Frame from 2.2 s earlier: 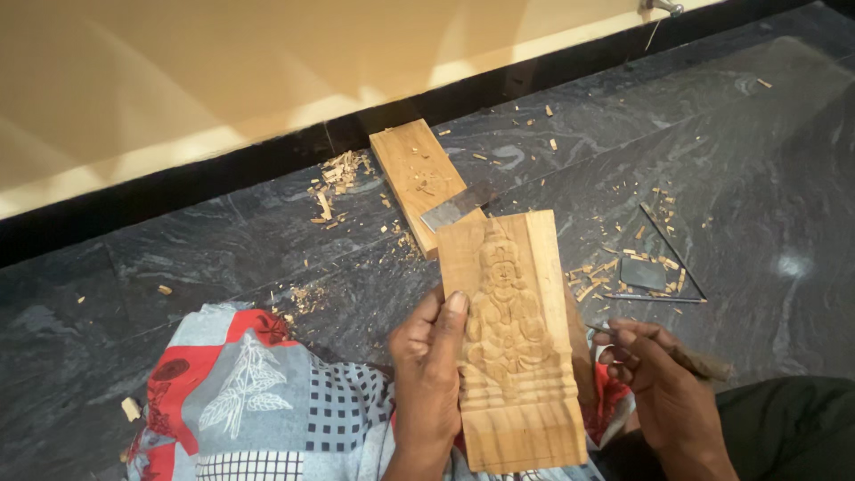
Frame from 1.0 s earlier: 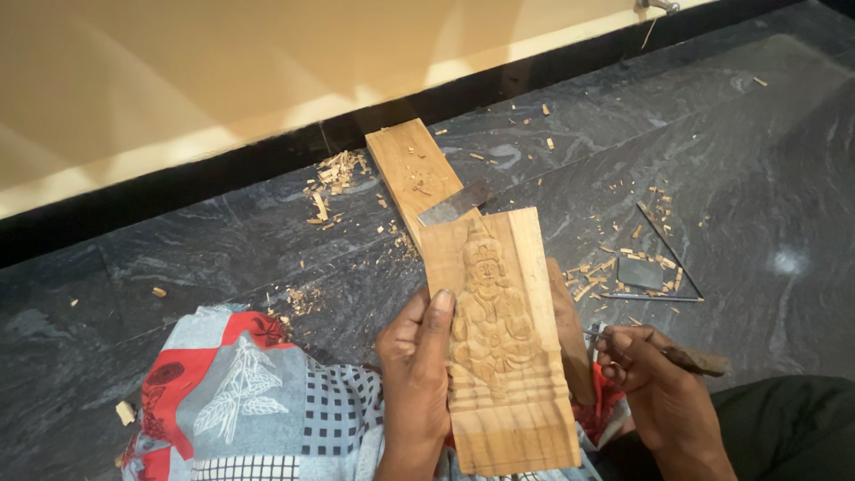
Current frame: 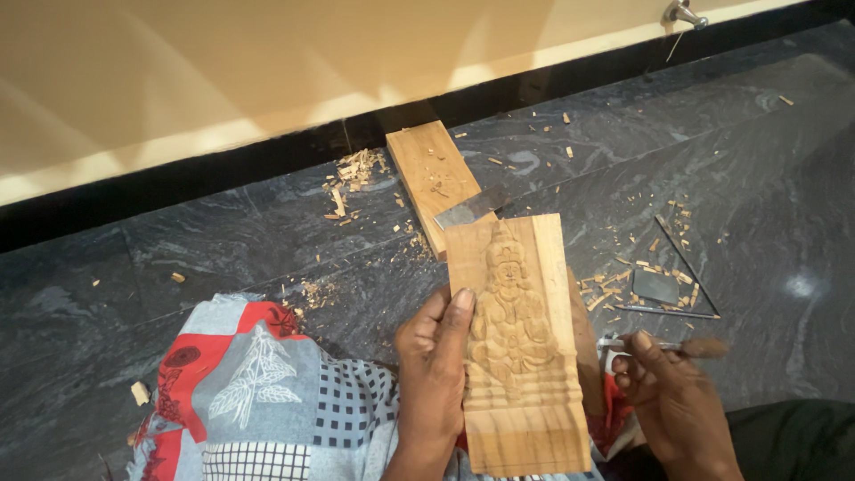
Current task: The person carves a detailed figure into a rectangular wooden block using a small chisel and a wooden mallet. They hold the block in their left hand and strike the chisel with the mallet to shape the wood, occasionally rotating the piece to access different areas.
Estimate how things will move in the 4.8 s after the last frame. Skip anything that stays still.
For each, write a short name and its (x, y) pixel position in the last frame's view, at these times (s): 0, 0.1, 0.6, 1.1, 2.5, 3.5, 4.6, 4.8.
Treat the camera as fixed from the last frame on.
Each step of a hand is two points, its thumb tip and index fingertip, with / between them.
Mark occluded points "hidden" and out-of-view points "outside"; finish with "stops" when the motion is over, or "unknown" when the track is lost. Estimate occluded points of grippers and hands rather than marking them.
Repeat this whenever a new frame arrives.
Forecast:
carved wooden block with figure: (516, 343) (516, 344) (531, 371) (527, 371) (525, 372) (535, 372) (548, 361) (549, 364)
small wooden-handled chisel: (665, 346) (660, 345) (633, 321) (611, 338) (604, 346) (615, 336) (686, 338) (689, 342)
left hand: (465, 298)/(489, 287) (465, 298)/(486, 288) (500, 308)/(524, 312) (511, 311)/(525, 309) (515, 315)/(521, 317) (514, 312)/(530, 308) (510, 312)/(526, 292) (509, 313)/(527, 292)
right hand: (646, 341)/(633, 347) (648, 341)/(630, 347) (589, 349)/(591, 344) (564, 358)/(568, 345) (552, 367)/(556, 360) (570, 356)/(566, 350) (658, 349)/(641, 343) (656, 349)/(639, 347)

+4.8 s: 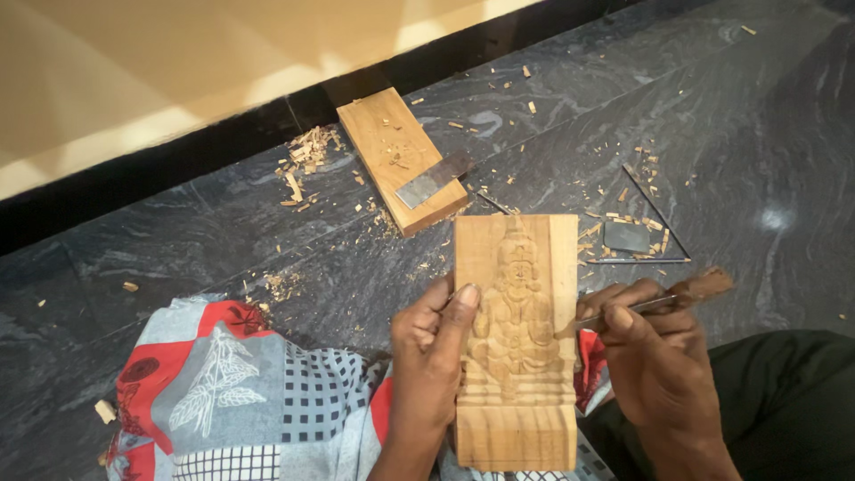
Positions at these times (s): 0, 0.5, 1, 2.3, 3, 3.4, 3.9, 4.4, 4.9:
small wooden-handled chisel: (655, 302) (655, 308) (650, 320) (611, 307) (597, 305) (608, 300) stops
left hand: (470, 293)/(489, 269) (467, 293)/(488, 276) (472, 293)/(488, 276) (498, 299)/(511, 280) (496, 300)/(506, 282) (495, 297)/(507, 286) stops
right hand: (622, 313)/(606, 312) (622, 316)/(605, 316) (605, 332)/(600, 325) (568, 330)/(571, 314) (554, 326)/(555, 316) (565, 319)/(570, 312) (559, 322)/(565, 315) (569, 318)/(571, 314) (560, 324)/(569, 318)

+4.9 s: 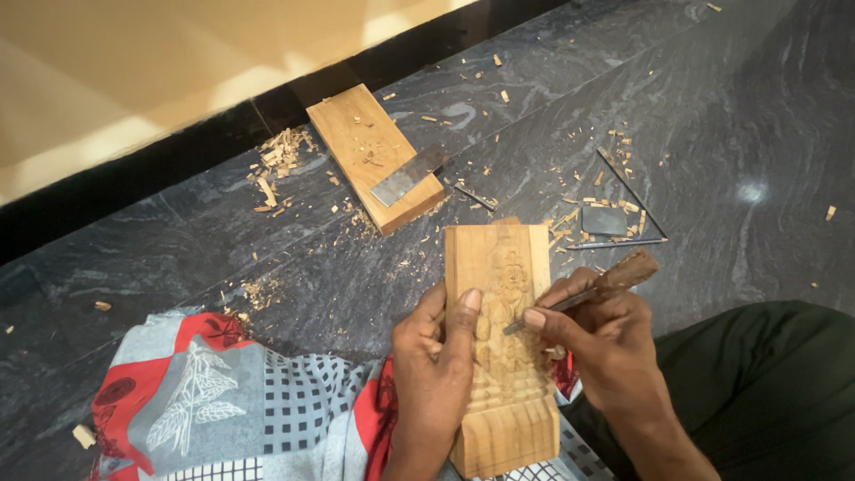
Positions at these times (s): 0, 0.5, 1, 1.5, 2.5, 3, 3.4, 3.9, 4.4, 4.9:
right hand: (538, 316)/(547, 309) (536, 314)/(542, 308) (524, 316)/(529, 308) (547, 320)/(549, 310) (536, 318)/(541, 306) (531, 320)/(538, 320) (533, 335)/(542, 331) (536, 323)/(561, 346) (530, 320)/(544, 330) (525, 325)/(530, 318)

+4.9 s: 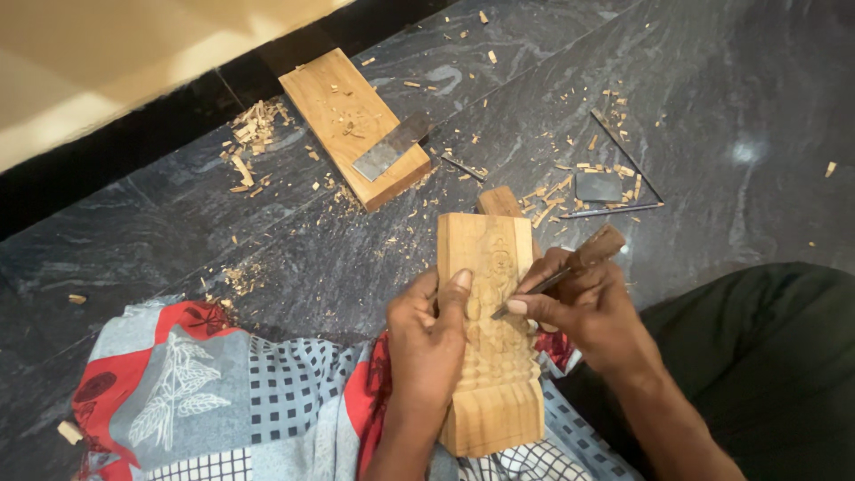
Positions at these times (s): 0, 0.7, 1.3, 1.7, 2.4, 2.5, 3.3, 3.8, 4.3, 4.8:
carved wooden block with figure: (490, 334) (499, 328) (495, 329) (491, 330) (496, 318) (497, 320) (497, 321) (498, 323) (494, 324) (485, 318)
small wooden-handled chisel: (560, 275) (600, 274) (579, 281) (554, 275) (611, 353) (609, 367) (613, 374) (611, 367) (598, 345) (596, 359)
left hand: (466, 274)/(481, 272) (463, 277)/(479, 263) (464, 276)/(479, 259) (480, 285)/(486, 274) (453, 278)/(467, 255) (449, 279)/(469, 256) (450, 280)/(469, 257) (454, 280)/(468, 252) (456, 285)/(469, 261) (453, 283)/(456, 254)
right hand: (517, 306)/(522, 298) (546, 296)/(550, 289) (525, 307)/(534, 296) (513, 316)/(520, 307) (533, 341)/(546, 327) (527, 349)/(547, 335) (533, 359)/(548, 345) (530, 359)/(542, 342) (527, 351)/(542, 340) (519, 341)/(537, 330)

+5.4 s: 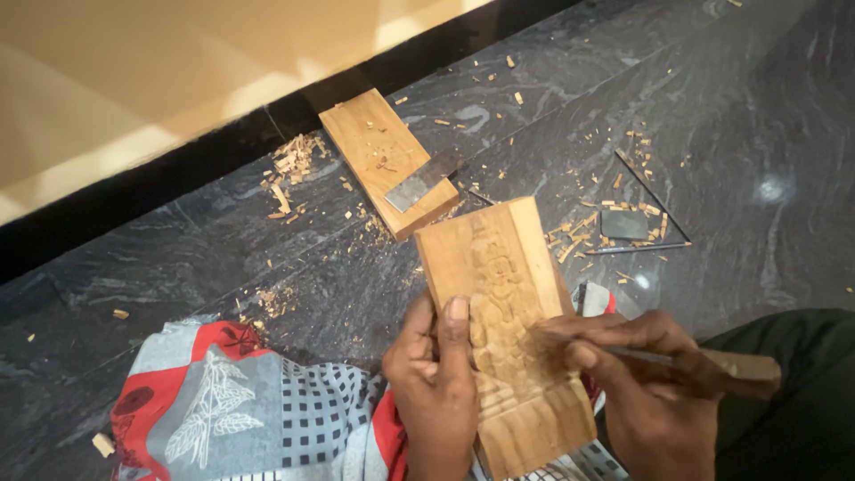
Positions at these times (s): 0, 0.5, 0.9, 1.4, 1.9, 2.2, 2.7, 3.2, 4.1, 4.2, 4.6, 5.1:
carved wooden block with figure: (506, 337) (511, 336) (511, 336) (512, 337) (505, 339) (500, 338) (502, 345) (520, 353) (515, 351) (509, 349) (514, 349) (519, 348)
small wooden-handled chisel: (655, 358) (639, 411) (634, 409) (635, 411) (613, 408) (595, 400) (595, 397) (633, 419) (610, 427) (608, 425) (634, 396) (637, 429)
left hand: (456, 305)/(471, 291) (470, 312)/(482, 297) (472, 313)/(484, 295) (472, 313)/(486, 293) (474, 315)/(483, 292) (474, 313)/(476, 290) (469, 308)/(481, 295) (478, 311)/(496, 294) (475, 306)/(491, 293) (476, 309)/(492, 296) (475, 317)/(484, 296) (476, 315)/(491, 296)
right hand: (582, 339)/(590, 332) (556, 387)/(571, 376) (550, 388)/(566, 376) (550, 385)/(563, 375) (537, 387)/(553, 371) (526, 374)/(542, 369) (522, 367)/(535, 359) (546, 393)/(563, 380) (536, 384)/(557, 374) (527, 389)/(548, 379) (549, 375)/(558, 358) (559, 389)/(568, 378)

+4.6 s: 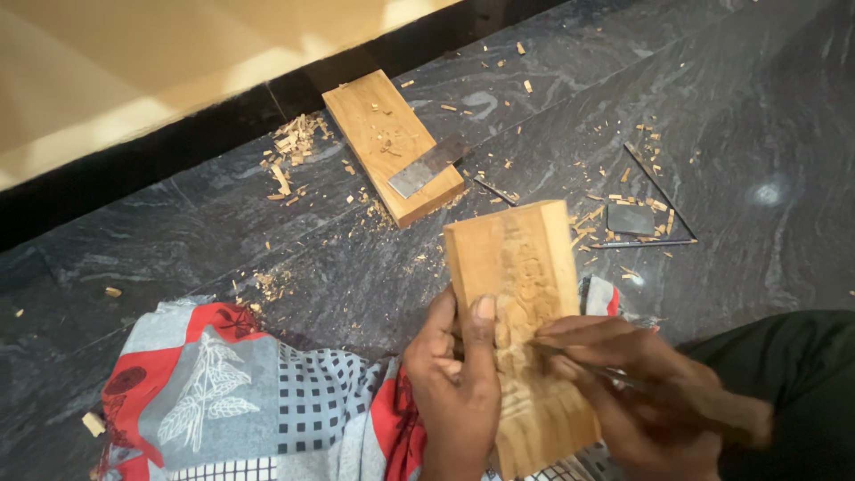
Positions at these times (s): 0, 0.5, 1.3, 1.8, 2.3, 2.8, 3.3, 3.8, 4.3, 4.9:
carved wooden block with figure: (522, 337) (528, 336) (507, 329) (504, 326) (525, 328) (522, 327) (506, 326) (502, 322) (498, 309) (520, 334)
small wooden-handled chisel: (647, 386) (650, 419) (597, 403) (573, 393) (657, 397) (641, 405) (598, 405) (571, 399) (557, 387) (627, 417)
right hand: (559, 364)/(570, 347) (570, 378)/(581, 367) (532, 357)/(557, 361) (536, 352)/(544, 349) (573, 376)/(585, 360) (563, 376)/(580, 369) (531, 366)/(552, 365) (528, 356)/(540, 350) (530, 349)/(536, 336) (555, 381)/(575, 372)

